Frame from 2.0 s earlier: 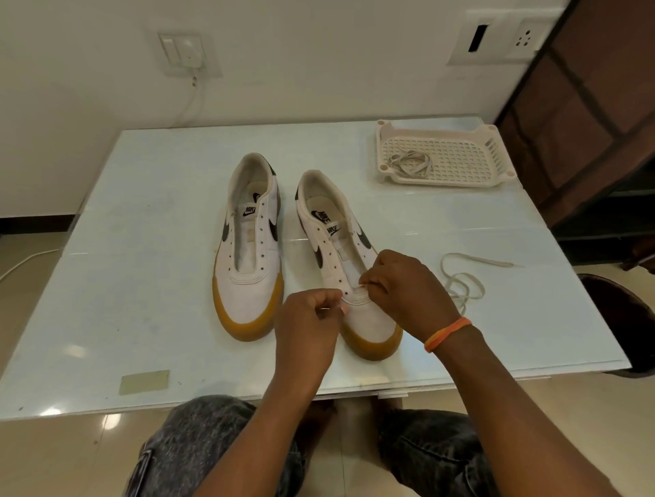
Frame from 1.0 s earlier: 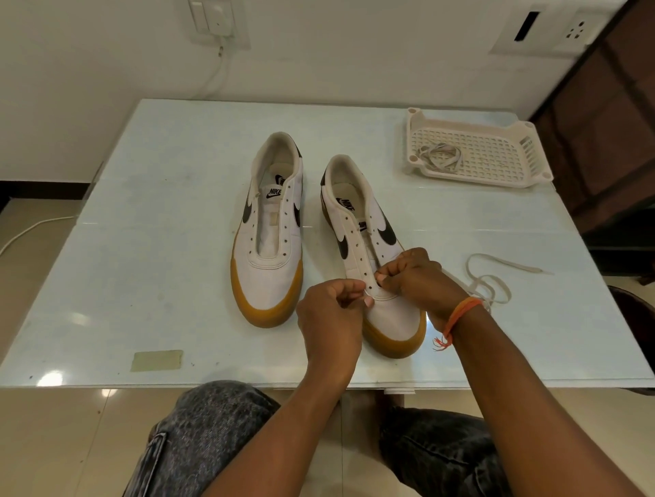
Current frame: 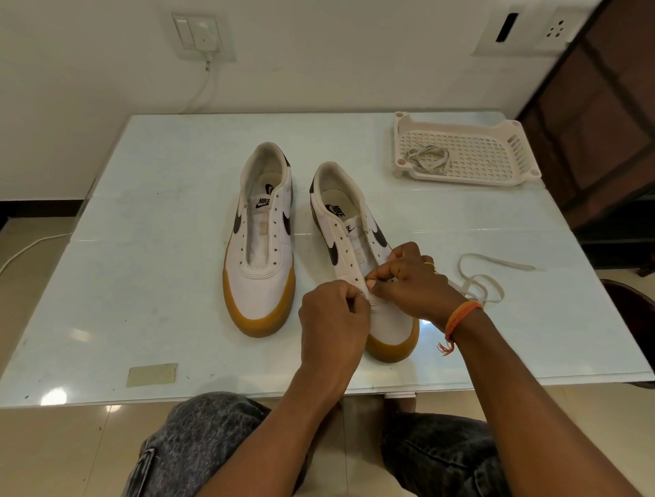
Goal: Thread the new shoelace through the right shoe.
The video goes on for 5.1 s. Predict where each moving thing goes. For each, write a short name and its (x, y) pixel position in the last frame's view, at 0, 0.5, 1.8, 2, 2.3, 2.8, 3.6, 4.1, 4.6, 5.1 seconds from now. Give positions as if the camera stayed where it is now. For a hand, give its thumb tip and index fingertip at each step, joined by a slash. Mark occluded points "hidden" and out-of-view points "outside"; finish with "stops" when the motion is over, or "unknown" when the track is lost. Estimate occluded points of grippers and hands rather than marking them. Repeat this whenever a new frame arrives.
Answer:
white flat shoelace: (473, 284) (463, 281) (391, 273) (387, 268) (385, 268) (355, 296) (362, 287) (376, 288) (424, 227) (379, 245)
left hand: (360, 286)/(362, 291) (280, 253)/(286, 264) (285, 286)/(278, 295) (251, 249)/(242, 256) (255, 244)/(251, 227) (353, 289)/(351, 291) (351, 271)/(322, 301) (362, 283)/(349, 301) (363, 239)/(382, 240) (439, 265)/(435, 230)
right hand: (365, 282)/(362, 281) (368, 288)/(368, 282) (372, 276)/(381, 282) (383, 268)/(385, 288) (393, 266)/(393, 274) (365, 263)/(379, 247) (369, 266)/(387, 259) (395, 298)/(399, 282) (580, 197)/(563, 189) (444, 248)/(429, 252)

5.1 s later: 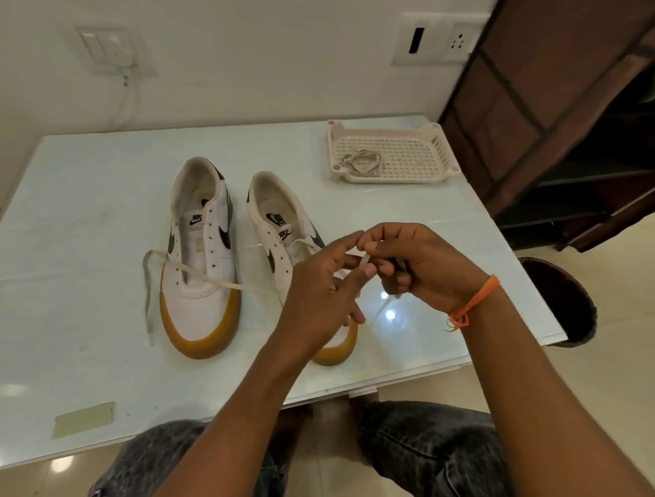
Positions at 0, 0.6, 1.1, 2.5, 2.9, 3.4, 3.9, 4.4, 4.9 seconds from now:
white flat shoelace: (312, 249) (287, 216) (248, 235) (213, 274) (209, 283) (213, 287) stops
left hand: (368, 262)/(362, 230) (214, 219)/(223, 219) (129, 189)/(150, 229) (322, 282)/(319, 283) (298, 277)/(299, 281) (316, 279)/(321, 281) (320, 279)/(319, 277) (321, 280)/(320, 276) (319, 277)/(313, 272)
right hand: (372, 245)/(360, 250) (437, 210)/(431, 204) (397, 232)/(391, 224) (322, 283)/(322, 275) (345, 255)/(349, 260) (343, 291)/(339, 273) (339, 296)/(337, 273) (334, 295)/(336, 275) (345, 278)/(350, 280)

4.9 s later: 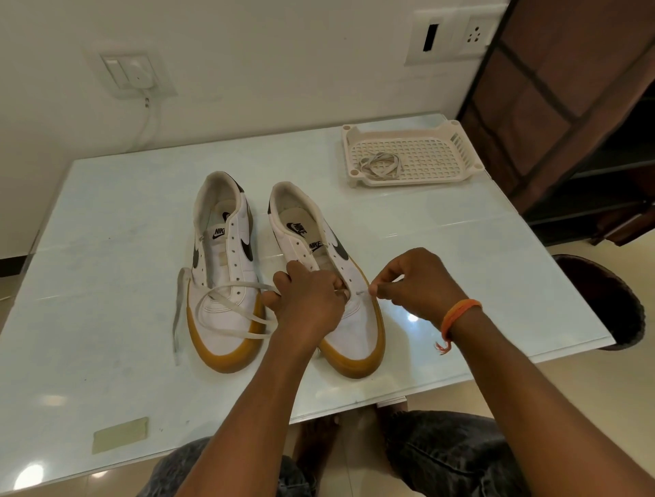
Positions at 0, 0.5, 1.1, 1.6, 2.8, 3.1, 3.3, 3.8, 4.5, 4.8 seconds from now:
white flat shoelace: (237, 305) (239, 306) (314, 308) (316, 309) (324, 303) (320, 306) (325, 305) (332, 295) (333, 304) (327, 309)
left hand: (343, 286)/(336, 281) (347, 289)/(341, 287) (319, 261)/(308, 227) (319, 263)/(309, 230) (320, 264)/(309, 231) (319, 264)/(310, 231) (318, 265)/(308, 231) (319, 298)/(311, 314) (262, 319)/(253, 334) (300, 312)/(290, 316)
right hand: (371, 287)/(376, 288) (436, 252)/(441, 247) (386, 277)/(389, 280) (354, 300)/(358, 288) (430, 261)/(426, 256) (355, 295)/(360, 289) (385, 274)/(391, 278) (361, 294)/(364, 291) (395, 281)/(398, 286) (378, 291)/(371, 275)

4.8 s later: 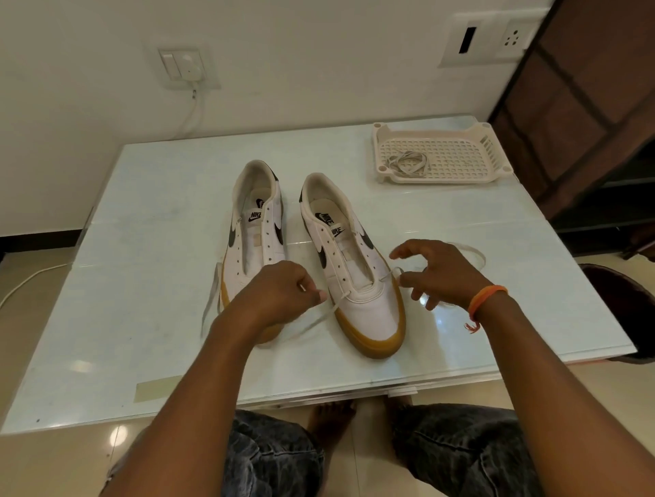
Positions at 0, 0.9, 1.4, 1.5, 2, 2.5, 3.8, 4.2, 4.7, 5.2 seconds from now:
white flat shoelace: (350, 293) (362, 288) (378, 281) (384, 278) (441, 243) (405, 277) (575, 71) hidden (497, 186) (359, 297)
left hand: (325, 293)/(315, 296) (340, 298)/(336, 293) (343, 290)/(330, 294) (350, 268)/(340, 268) (414, 248)/(421, 253) (347, 280)/(350, 320) unknown
right hand: (400, 280)/(393, 265) (385, 273)/(395, 279) (410, 254)/(422, 272) (421, 241)/(428, 262) (479, 244)/(479, 245) (506, 199)/(494, 210) unknown

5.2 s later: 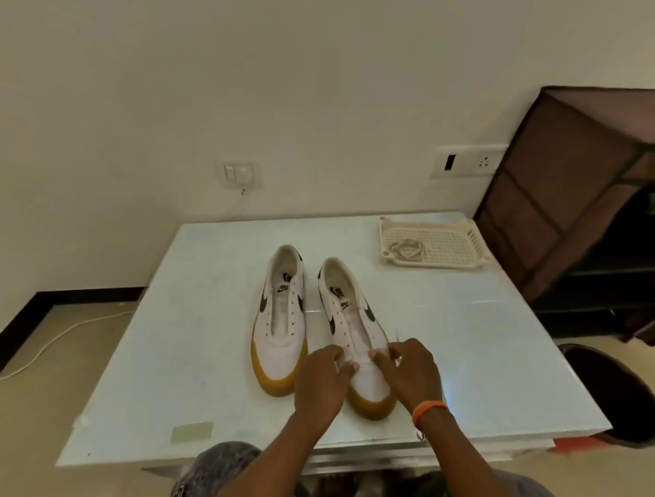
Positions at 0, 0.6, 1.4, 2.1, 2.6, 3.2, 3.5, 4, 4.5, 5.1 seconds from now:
white flat shoelace: (363, 360) (356, 358) (409, 340) (506, 160) (448, 358) (447, 372) (438, 371) (346, 359) (423, 335) (494, 163)
white Nike sneaker with gum sole: (356, 336) (355, 334) outside outside outside (355, 333) (355, 334) (357, 335) (348, 330) (348, 330)
left hand: (354, 357)/(343, 344) (337, 357)/(335, 362) (330, 223)/(340, 204) outside (341, 145)/(353, 160) (353, 350)/(349, 357) (342, 354)/(341, 363) (325, 349)/(316, 366) (353, 176)/(357, 159) unknown
right hand: (371, 349)/(385, 358) (367, 342)/(378, 340) (423, 205)/(408, 186) unknown

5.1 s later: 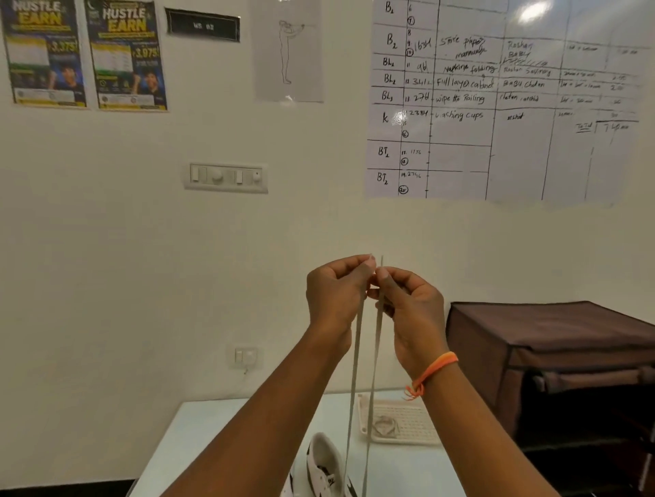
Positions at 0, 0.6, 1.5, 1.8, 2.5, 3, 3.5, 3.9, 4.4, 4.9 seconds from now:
white flat shoelace: (370, 379) (376, 378) outside outside outside outside outside stops
left hand: (373, 263)/(374, 259) (386, 255)/(388, 249) (313, 491)/(321, 492) outside outside (290, 488)/(296, 490) outside outside (323, 490)/outside outside
right hand: (382, 273)/(377, 270) (395, 265)/(386, 262) (356, 487)/(354, 487) outside outside outside outside outside stops

